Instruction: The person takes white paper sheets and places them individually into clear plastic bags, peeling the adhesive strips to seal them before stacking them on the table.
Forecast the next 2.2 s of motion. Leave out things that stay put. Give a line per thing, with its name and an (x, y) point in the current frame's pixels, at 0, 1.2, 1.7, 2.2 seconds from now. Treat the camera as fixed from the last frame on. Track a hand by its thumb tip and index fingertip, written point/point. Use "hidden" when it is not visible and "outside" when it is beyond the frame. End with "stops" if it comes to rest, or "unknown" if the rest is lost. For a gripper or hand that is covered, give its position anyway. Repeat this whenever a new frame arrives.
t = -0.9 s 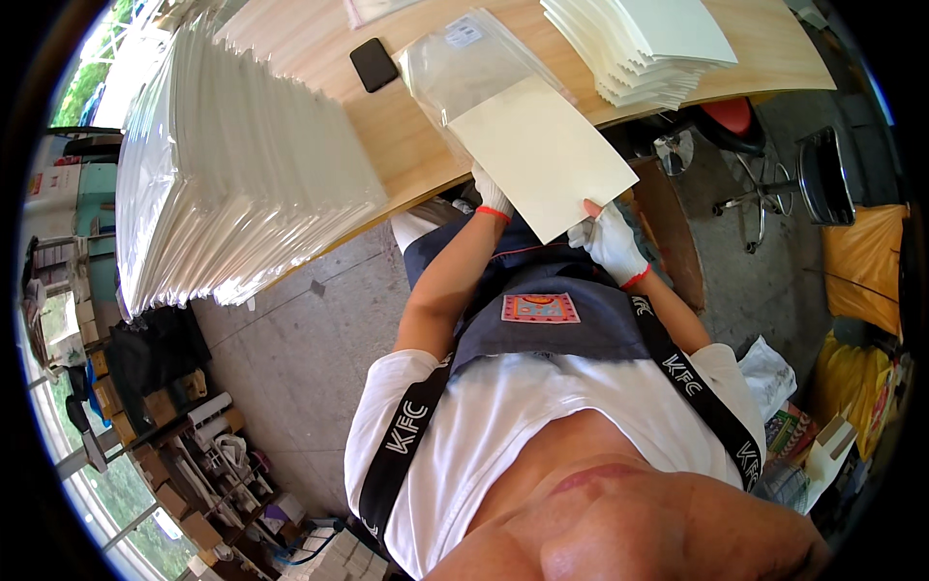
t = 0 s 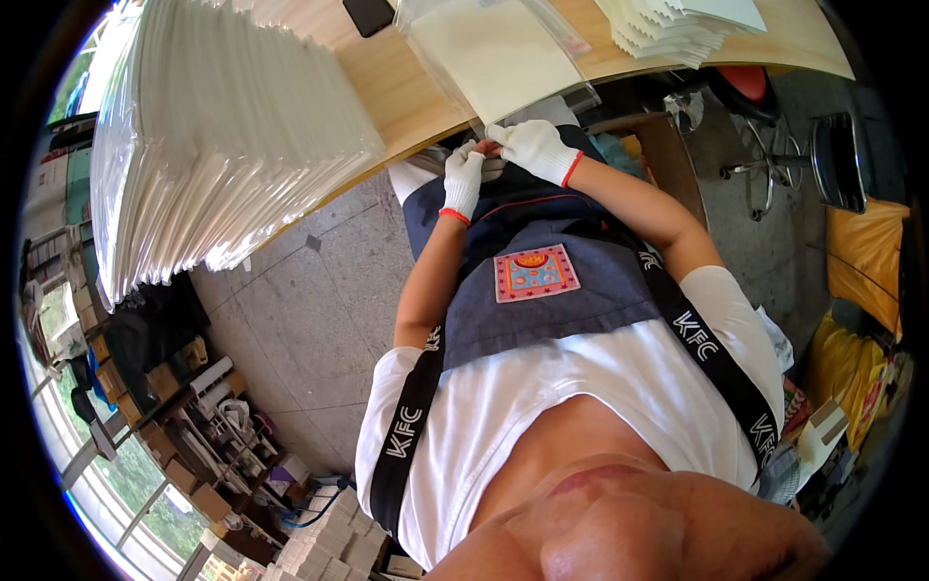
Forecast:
white paper sheet: (493, 51) (479, 77) (467, 60) (107, 159)
clear plastic bag: (489, 46) (476, 69) (463, 56) (106, 156)
left hand: (477, 147)/(489, 146) (445, 147)/(441, 142) (446, 133)/(430, 142) (103, 288)/(96, 265)
right hand: (497, 147)/(501, 139) (551, 104)/(560, 110) (548, 105)/(549, 124) (144, 104)/(201, 109)

